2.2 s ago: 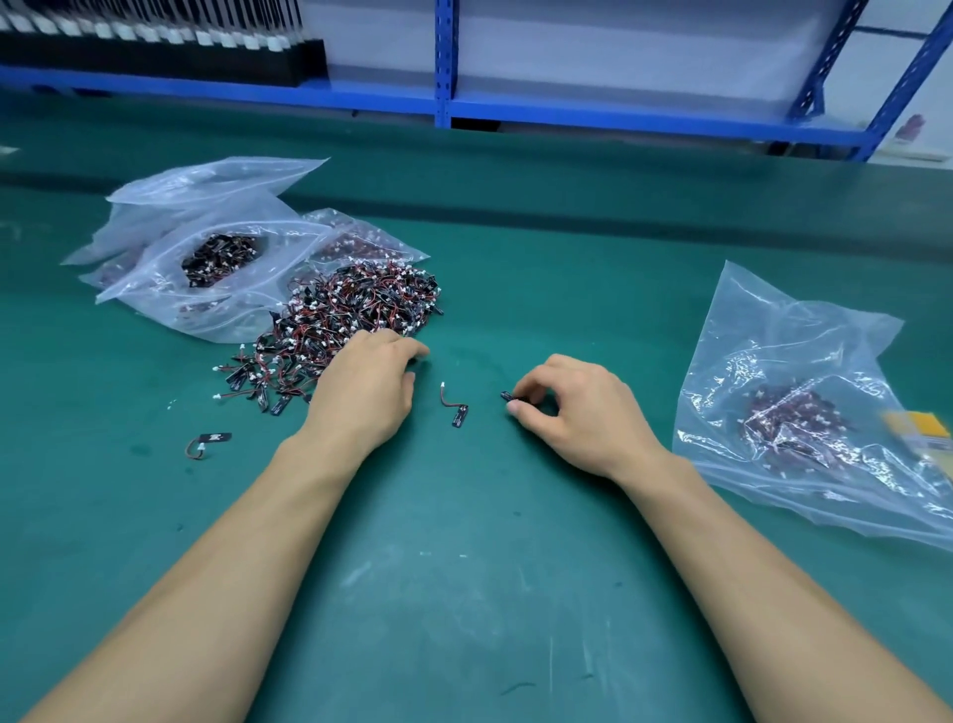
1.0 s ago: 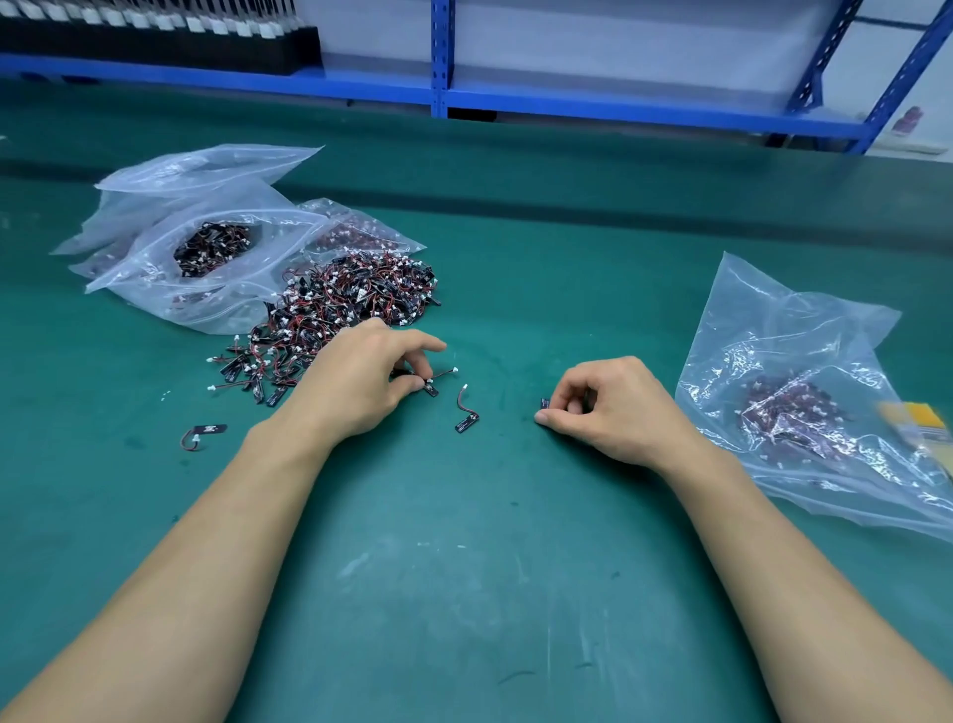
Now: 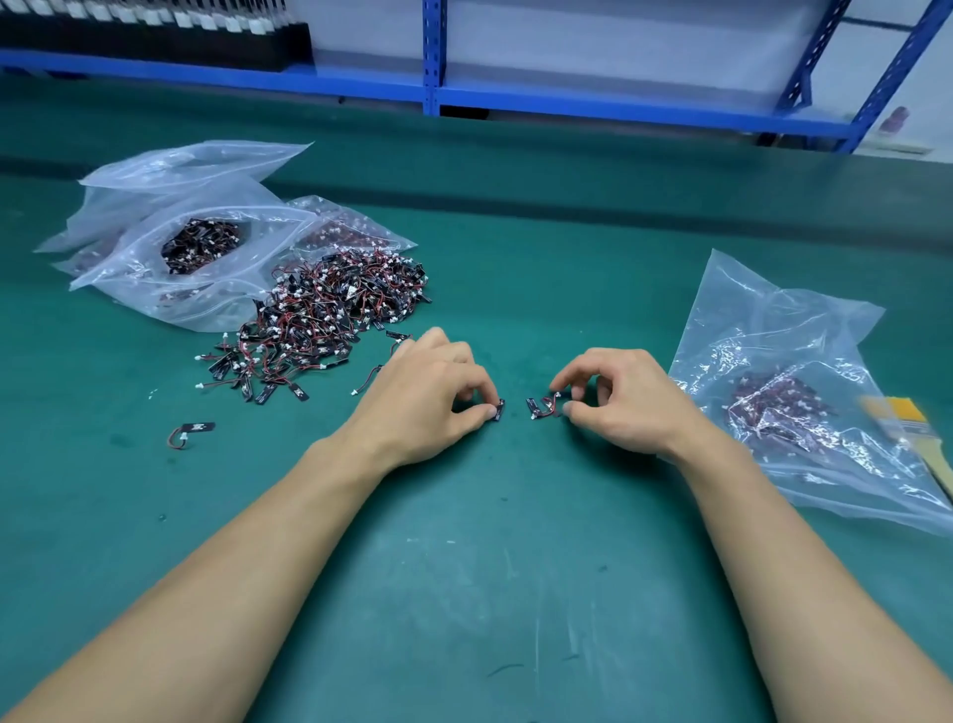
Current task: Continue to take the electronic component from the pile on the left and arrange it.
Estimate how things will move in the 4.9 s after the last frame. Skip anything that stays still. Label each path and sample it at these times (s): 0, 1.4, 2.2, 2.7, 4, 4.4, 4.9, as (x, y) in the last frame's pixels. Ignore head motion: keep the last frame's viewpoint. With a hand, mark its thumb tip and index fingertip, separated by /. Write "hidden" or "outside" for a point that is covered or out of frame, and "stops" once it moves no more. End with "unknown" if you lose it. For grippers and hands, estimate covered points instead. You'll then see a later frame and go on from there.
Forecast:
small black circuit strip with red wire: hidden hidden (439, 398) (463, 407) (480, 406) stops
small silver-backed circuit strip with red wire: hidden hidden hidden hidden hidden (396, 337) (412, 392)
left hand: (500, 408)/(499, 404) (467, 380)/(490, 353) (434, 373)/(441, 345) (467, 388)/(459, 366) (443, 373)/(441, 370) (478, 421)/(492, 409) (401, 359)/(416, 347)
right hand: (567, 407)/(553, 397) (569, 387)/(566, 387) (573, 377)/(571, 382) (569, 379)/(567, 386) (569, 372)/(565, 377) (507, 417)/(487, 409) (546, 393)/(537, 385)

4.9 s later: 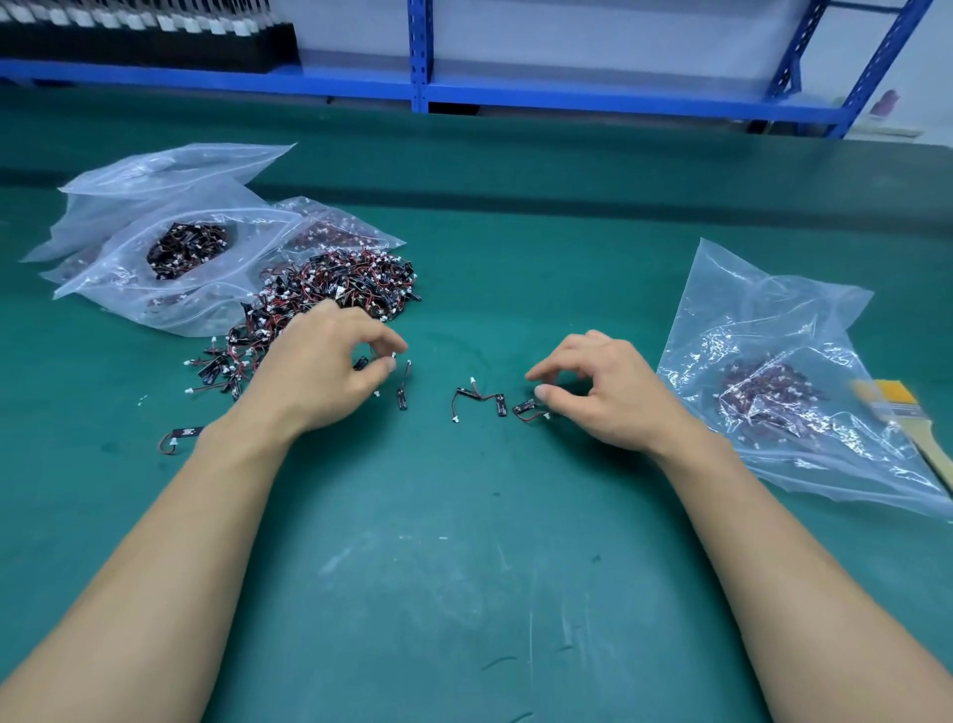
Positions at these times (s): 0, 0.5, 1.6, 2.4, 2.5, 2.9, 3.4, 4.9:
small silver-backed circuit strip with red wire: (402, 391) (436, 409) stops
small black circuit strip with red wire: hidden hidden (398, 349) (430, 469) stops
small black circuit strip with red wire: hidden hidden hidden hidden (373, 364) (423, 413) (493, 481) (488, 484)
small black circuit strip with red wire: hidden hidden hidden hidden hidden hidden (357, 380) (526, 445)
left hand: (390, 357)/(405, 345) (436, 390)/(446, 376) (389, 346)/(392, 348) (411, 395)/(431, 392) (386, 363)/(409, 338) (385, 358)/(388, 360) (510, 459)/(520, 464) (523, 437)/(527, 425)
right hand: (537, 387)/(527, 379) (555, 400)/(552, 400) (560, 376)/(556, 385) stops

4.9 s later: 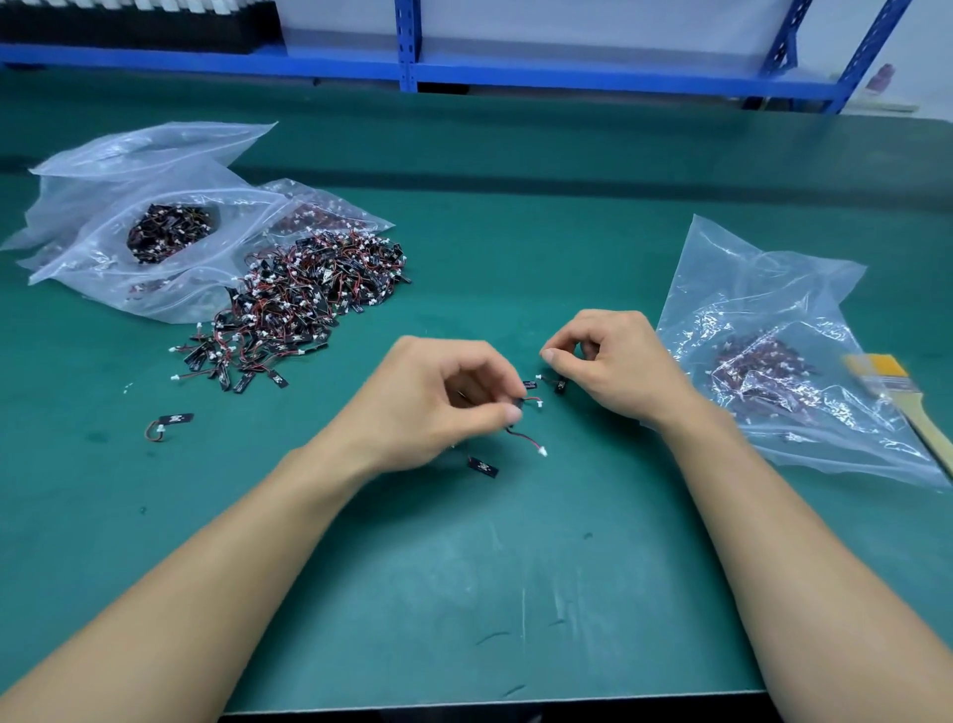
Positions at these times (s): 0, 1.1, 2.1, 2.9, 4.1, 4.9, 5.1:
small black circuit strip with red wire: (517, 423) (535, 450) stops
small silver-backed circuit strip with red wire: hidden hidden (414, 334) (396, 317) (563, 475) stops
small black circuit strip with red wire: hidden hidden hidden hidden (380, 285) (454, 333) (587, 422)
left hand: (513, 415)/(516, 403) (373, 311)/(380, 288) (398, 329)/(405, 325) (384, 309)/(392, 296) (376, 293)/(384, 280) (448, 320)/(452, 329) (587, 410)/(586, 419)
right hand: (548, 354)/(545, 361) (555, 339)/(552, 348) (556, 337)/(553, 347) (554, 338)/(554, 348) (555, 337)/(554, 347) (559, 330)/(555, 340) (574, 305)/(574, 314)

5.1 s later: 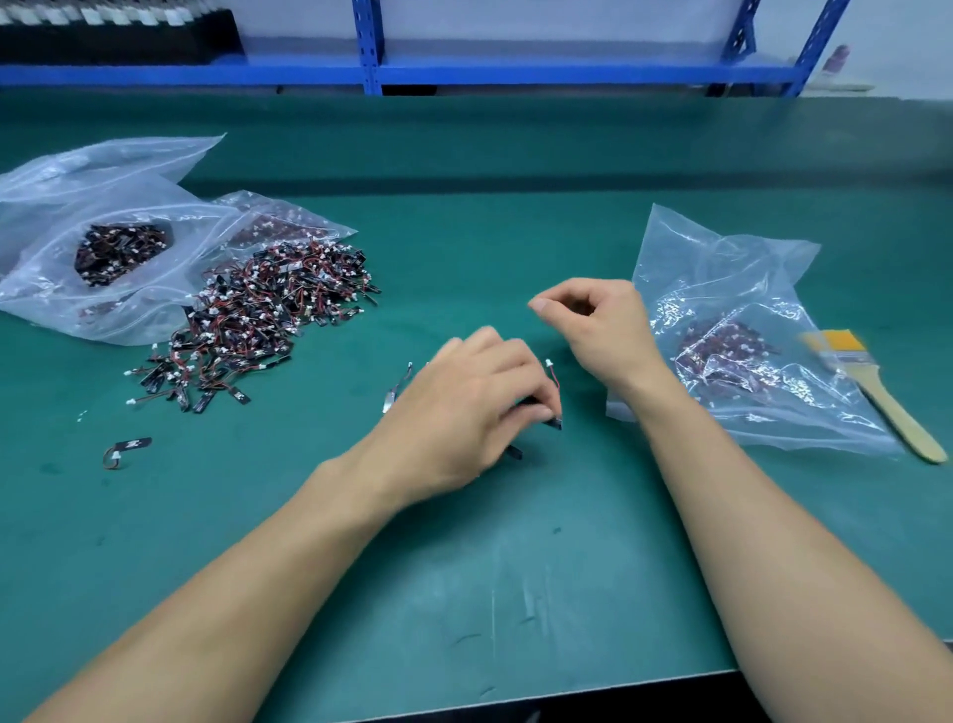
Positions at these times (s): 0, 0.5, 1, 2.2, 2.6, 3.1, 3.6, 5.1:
small black circuit strip with red wire: (552, 417) (568, 411) (563, 440) stops
left hand: (547, 406)/(547, 414) (549, 415)/(573, 384) (549, 482)/(566, 456) (418, 335)/(421, 329) (373, 343)/(379, 342) stops
right hand: (534, 301)/(534, 310) (537, 302)/(535, 312) (536, 304)/(535, 318) (533, 312)/(531, 326) (534, 321)/(534, 333) (531, 327)/(530, 337) stops

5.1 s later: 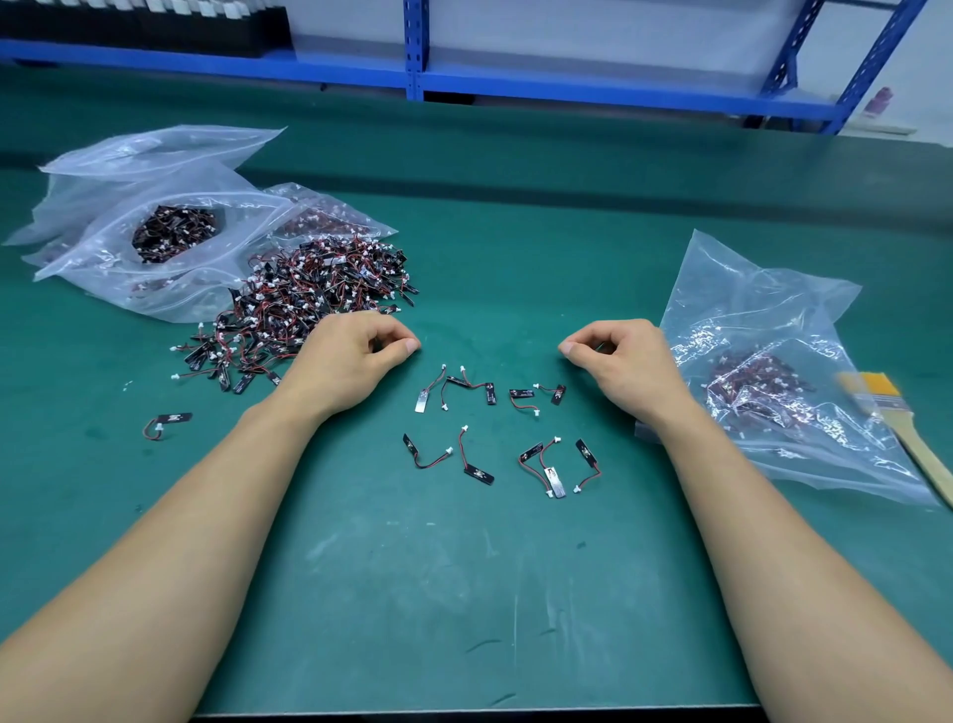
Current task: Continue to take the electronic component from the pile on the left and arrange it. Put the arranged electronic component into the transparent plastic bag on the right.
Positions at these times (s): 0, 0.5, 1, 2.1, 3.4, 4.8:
transparent zip bag holding a few components: (765, 377) (765, 377) (765, 377) (765, 377) (737, 368) (752, 365)
left hand: (410, 343)/(414, 347) (409, 342)/(413, 348) (409, 342)/(412, 348) (431, 337)/(423, 348) (591, 502)/(616, 418) (628, 392)/(616, 399)
right hand: (563, 345)/(564, 356) (564, 344)/(564, 356) (562, 344)/(564, 358) (639, 440)/(639, 378) (611, 357)/(603, 360) (618, 326)/(612, 337)

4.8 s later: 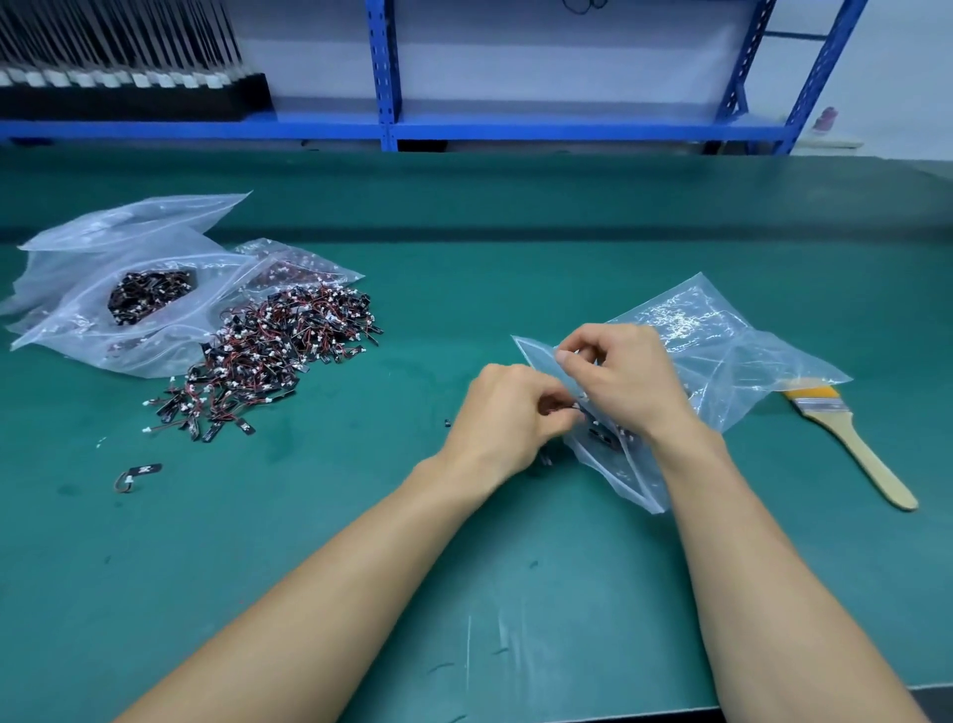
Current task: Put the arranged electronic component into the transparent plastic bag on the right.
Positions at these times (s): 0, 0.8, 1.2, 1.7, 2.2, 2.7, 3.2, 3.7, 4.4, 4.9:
left hand: (574, 413)/(563, 421) (503, 423)/(474, 384) (588, 469)/(560, 424) (521, 451)/(521, 435) (580, 408)/(584, 376) (584, 488)/(560, 429) (535, 442)/(541, 442) (569, 388)/(581, 377) (575, 455)/(563, 453) (557, 410)/(557, 414)
right hand: (562, 352)/(557, 363) (568, 351)/(563, 362) (560, 355)/(557, 365) (566, 350)/(562, 360) (571, 343)/(570, 356) (575, 343)/(573, 359) (578, 345)/(574, 359) (578, 341)/(575, 355) (575, 344)/(569, 358) (573, 341)/(566, 353)

